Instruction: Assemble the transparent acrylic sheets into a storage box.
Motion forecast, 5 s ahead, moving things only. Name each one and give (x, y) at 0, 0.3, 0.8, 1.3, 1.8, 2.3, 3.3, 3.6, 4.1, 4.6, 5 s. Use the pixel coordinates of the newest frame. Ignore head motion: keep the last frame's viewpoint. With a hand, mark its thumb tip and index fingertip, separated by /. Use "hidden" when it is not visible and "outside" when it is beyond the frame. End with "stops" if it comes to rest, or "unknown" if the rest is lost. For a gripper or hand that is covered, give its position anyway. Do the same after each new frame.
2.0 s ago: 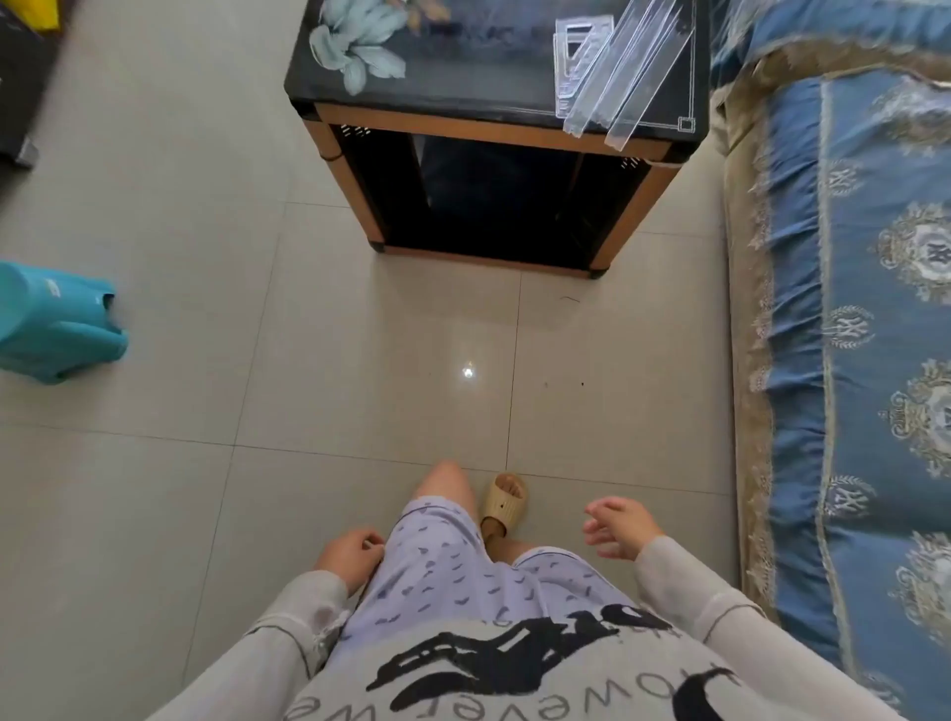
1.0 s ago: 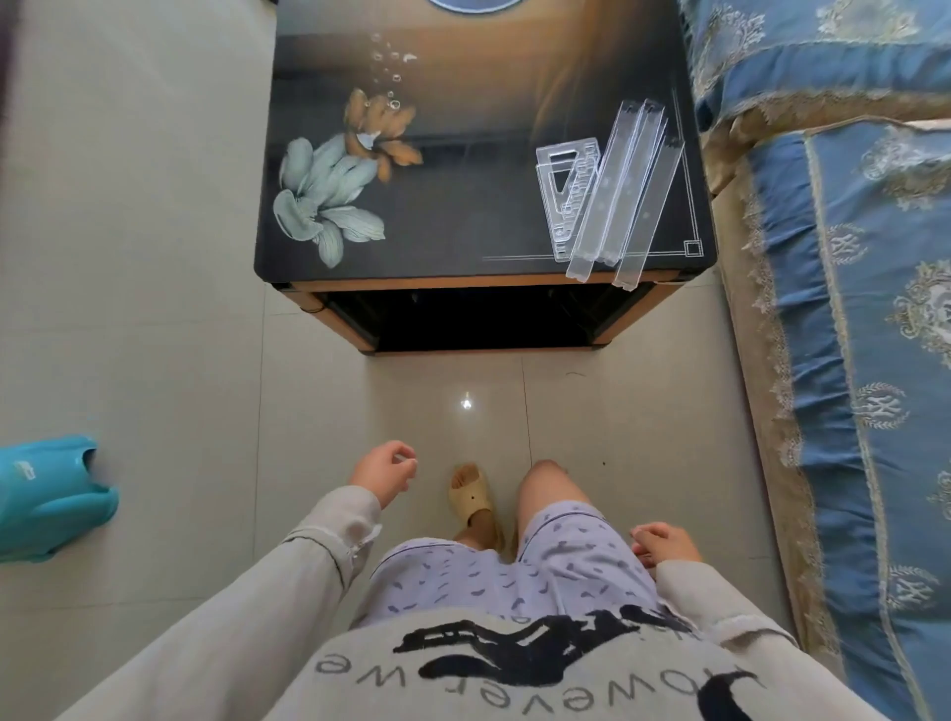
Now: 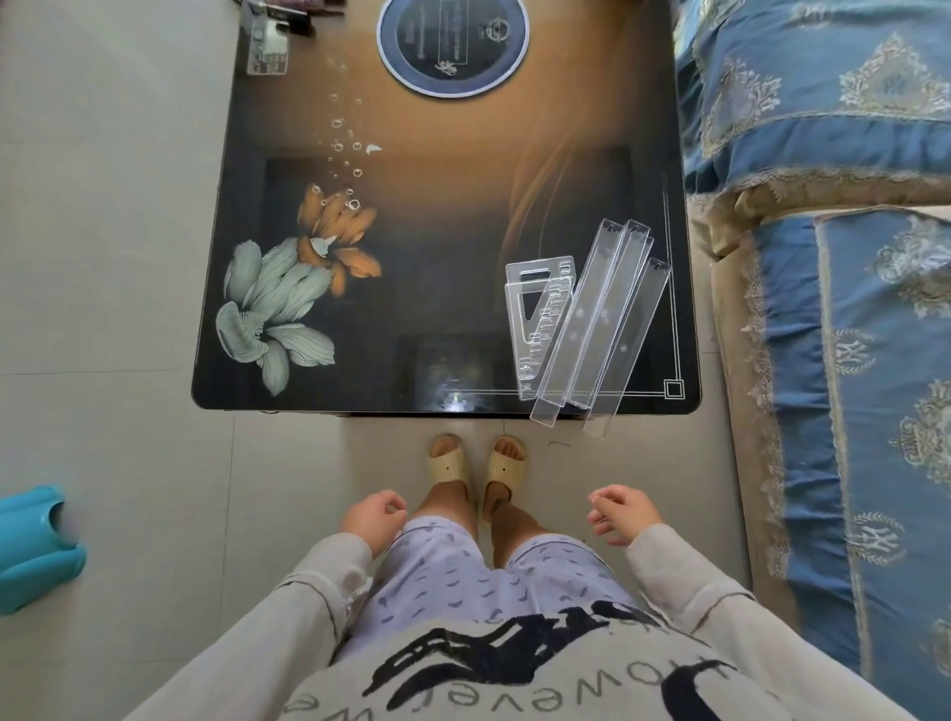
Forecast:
clear acrylic triangular side panel: (538, 317) (538, 317) (534, 307) (526, 298) (418, 294) (337, 296) (327, 292) (329, 292) (324, 292) (312, 287) (328, 282)
long clear acrylic shelf: (576, 323) (576, 323) (582, 304) (586, 299) (535, 282) (450, 344) (445, 351) (444, 355) (438, 355) (418, 359) (416, 359)
left hand: (397, 514)/(403, 513) (458, 418)/(465, 414) (550, 329)/(529, 305) (543, 314)/(518, 307) (419, 313)/(424, 323) (334, 294)/(348, 287) (327, 294)/(341, 289) (332, 301)/(341, 292) (336, 360)/(337, 355) (322, 354)/(313, 346) (485, 381)/(481, 334)
right hand: (595, 501)/(587, 504) (616, 427)/(605, 421) (560, 315)/(591, 314) (566, 317)/(565, 328) (524, 312)/(525, 322) (462, 361)/(447, 325) (467, 364)/(437, 339) (476, 372)/(438, 342) (474, 374)/(437, 342) (441, 376)/(417, 341) (527, 349)/(549, 323)

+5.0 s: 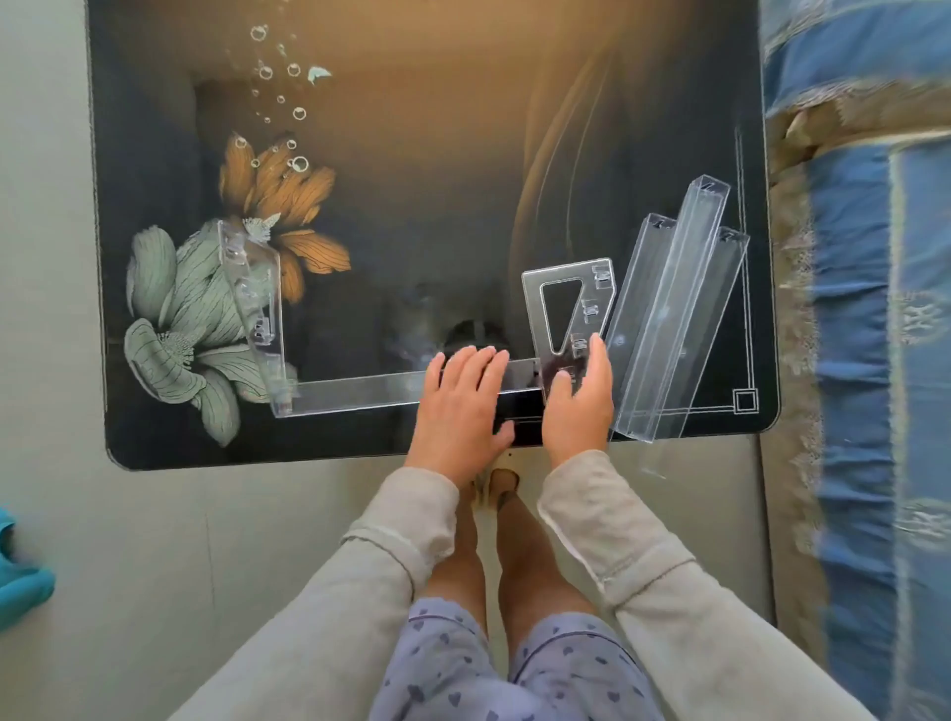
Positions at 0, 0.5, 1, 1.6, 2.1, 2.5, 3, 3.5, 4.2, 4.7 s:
clear acrylic triangular side panel: (259, 309) (259, 309) (259, 309) (259, 309) (259, 309) (259, 309) (259, 309) (259, 309) (321, 313) (325, 311)
clear acrylic triangular side panel: (569, 320) (568, 322) (565, 319) (562, 305) (557, 302) (567, 303) (614, 305) stops
long clear acrylic shelf: (412, 388) (412, 389) (403, 386) (410, 397) (421, 399) (430, 400) (462, 394) (472, 397) stops
long clear acrylic shelf: (673, 308) (673, 308) (673, 308) (673, 308) (673, 308) (673, 308) (673, 308) (670, 307) (482, 361) (481, 365)
left hand: (508, 415)/(499, 350) (525, 380)/(529, 338) (526, 381)/(528, 339) (521, 406)/(520, 367) (535, 404)/(536, 366) (544, 404)/(546, 368) (572, 406)/(579, 371) (582, 402)/(570, 363) (344, 392)/(307, 358) (328, 385)/(333, 356)
right hand: (566, 372)/(593, 330) (566, 382)/(570, 352) (557, 365)/(558, 369) (558, 348)/(550, 352) (557, 340)/(552, 346) (562, 339)/(561, 345) (622, 333)/(632, 333) (656, 327)/(684, 323) (501, 386)/(492, 338) (505, 388)/(485, 341)

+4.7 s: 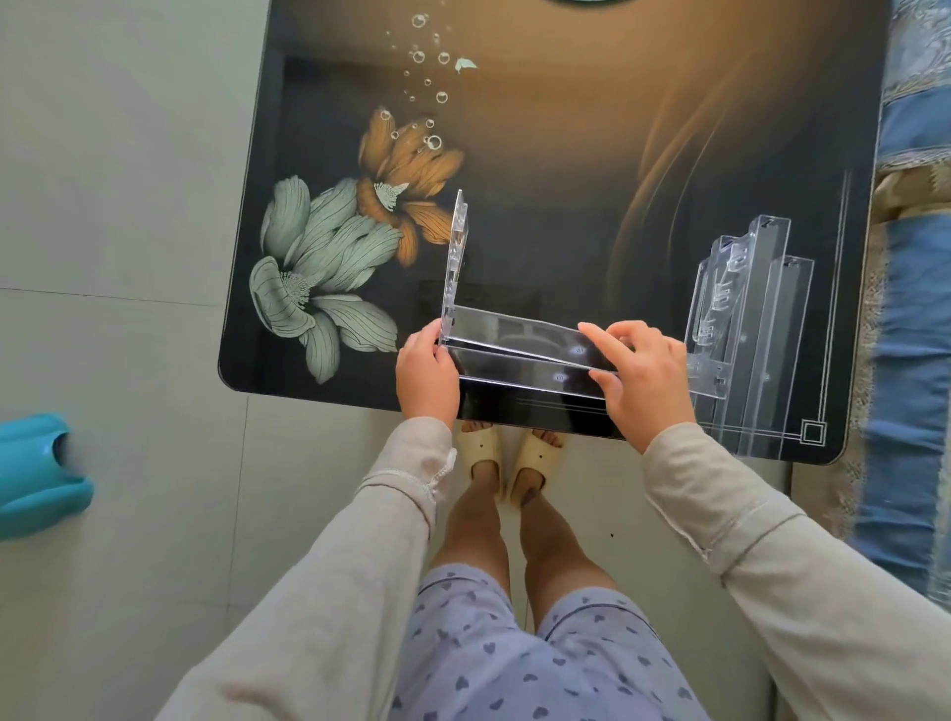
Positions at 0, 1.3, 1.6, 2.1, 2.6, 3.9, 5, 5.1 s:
long clear acrylic shelf: (582, 349) (575, 347) (581, 346) (568, 347) (571, 347) (564, 346) stops
left hand: (435, 343)/(440, 319) (450, 315)/(434, 312) (540, 339)/(526, 307) (661, 370)/(674, 334) (665, 370)/(675, 336) (634, 396)/(640, 351) (647, 397)/(649, 343) (647, 397)/(650, 343)
right hand: (598, 374)/(587, 329) (586, 364)/(579, 312) (711, 378)/(711, 357) (697, 377)/(690, 382) (695, 377)/(686, 382) (794, 390)/(795, 380) (790, 370)/(806, 364) (788, 369)/(806, 362)

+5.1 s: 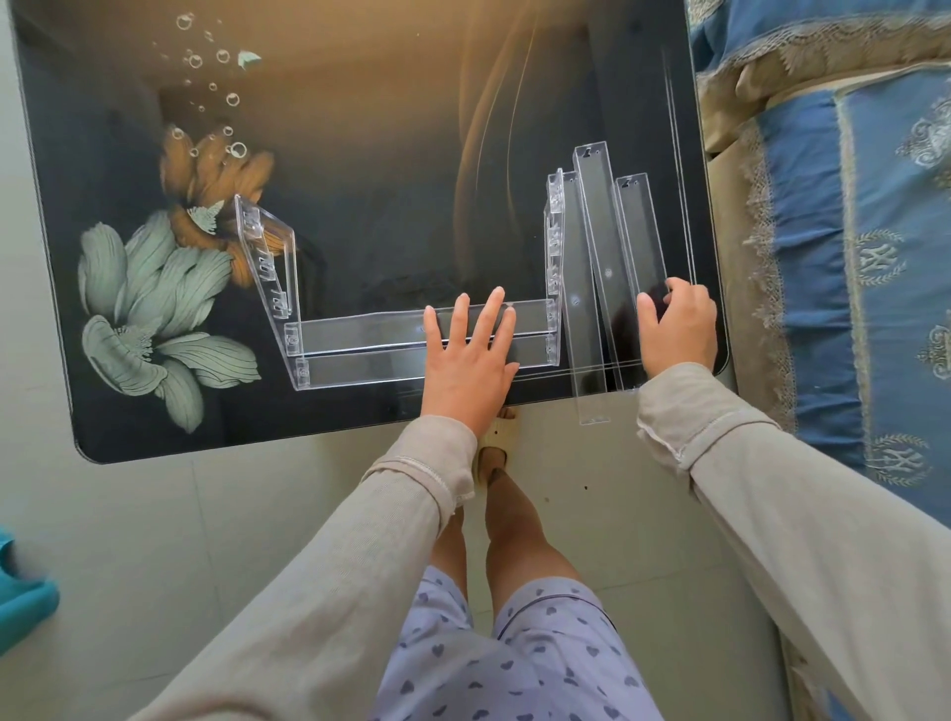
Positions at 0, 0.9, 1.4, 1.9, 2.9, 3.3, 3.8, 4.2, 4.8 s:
long clear acrylic shelf: (646, 279) (659, 263) (427, 287) (413, 283) (409, 288) (416, 287) stops
left hand: (517, 357)/(506, 301) (491, 344)/(488, 300) (265, 342)/(235, 309) (259, 329)/(274, 290) (284, 292)/(261, 275) (523, 300)/(520, 246) (535, 289)/(533, 250) (535, 293)/(534, 254) (476, 337)/(469, 291)
right hand: (646, 291)/(667, 279) (650, 299)/(674, 271) (416, 308)/(400, 264) (402, 301)/(384, 259) (478, 286)/(498, 231) (546, 301)/(561, 273) (555, 294)/(555, 290) (554, 296)/(556, 285) (627, 297)/(629, 293)

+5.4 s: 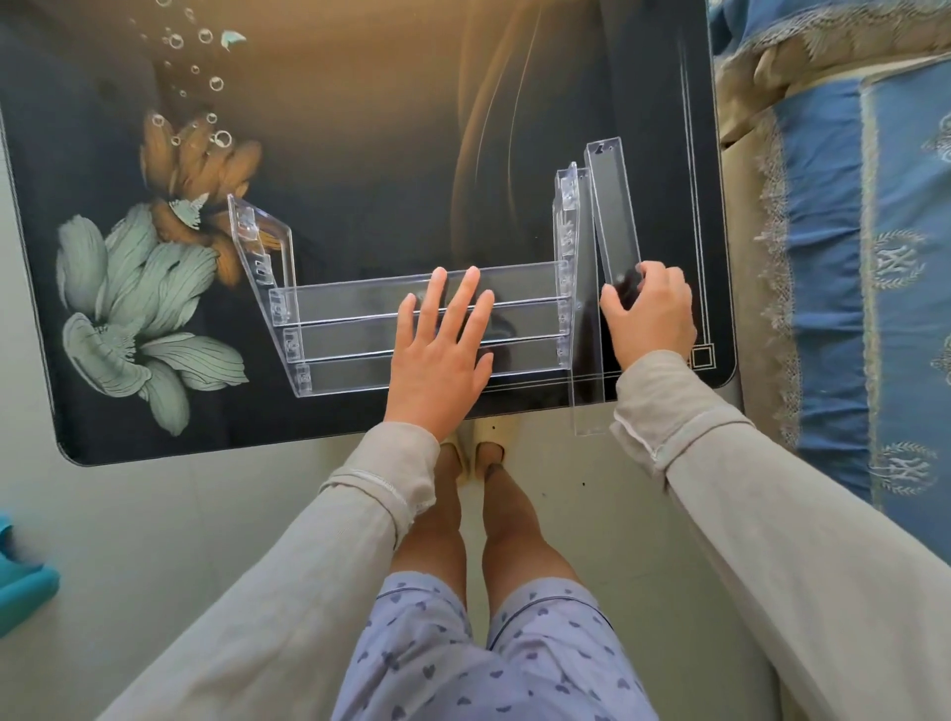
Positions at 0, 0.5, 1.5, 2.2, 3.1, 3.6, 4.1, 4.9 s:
clear acrylic triangular side panel: (269, 288) (269, 288) (265, 270) (262, 293) stops
long clear acrylic shelf: (621, 260) (525, 245) (415, 244) (402, 246) (411, 258) (407, 256) (398, 265) (398, 265)
long clear acrylic shelf: (585, 300) (585, 300) (585, 300) (585, 300) (585, 300) (585, 300) (585, 300) (610, 244)
left hand: (491, 348)/(482, 288) (351, 318)/(344, 286) (264, 251)/(264, 239) (429, 274)/(421, 219) (520, 256)/(529, 205) (535, 269)/(536, 199) (457, 311)/(453, 260) (371, 285)/(363, 232)
right hand: (609, 283)/(637, 271) (509, 282)/(532, 248) (394, 265)/(393, 224) (514, 271)/(542, 218) (562, 261)/(569, 243) (562, 261)/(572, 238) (578, 288)/(601, 273) (586, 263)/(609, 199)

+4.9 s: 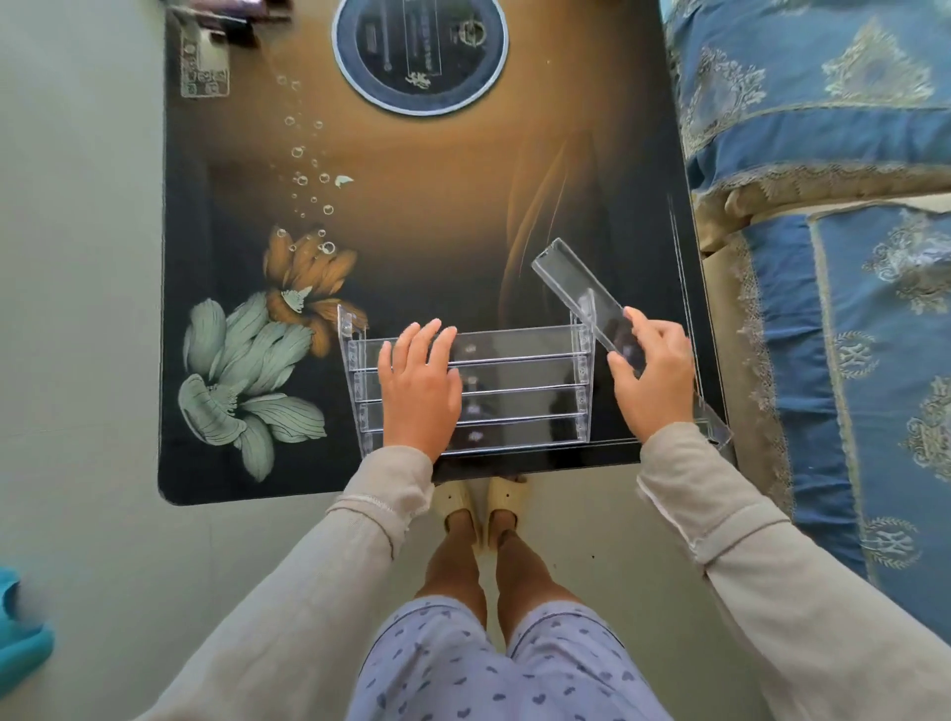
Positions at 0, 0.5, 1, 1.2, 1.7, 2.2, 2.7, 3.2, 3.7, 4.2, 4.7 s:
long clear acrylic shelf: (630, 342) (477, 310) (473, 314) stops
left hand: (453, 363)/(448, 325) (341, 351)/(325, 299) (346, 349)/(336, 297) (346, 345)/(334, 294) (373, 355)/(343, 293) (486, 325)/(479, 272) (583, 315)/(594, 273) (575, 314)/(575, 292) (557, 324)/(571, 274) (384, 543)/(397, 532) (331, 584)/(342, 578)
right hand: (612, 354)/(627, 310) (460, 325)/(439, 284) (457, 327)/(436, 288) (457, 326)/(437, 288) (458, 325)/(437, 287) (559, 326)/(586, 286) (582, 324)/(583, 307) (587, 319)/(577, 318) (583, 332)/(588, 309) (614, 518)/(602, 506) (603, 543)/(598, 532)

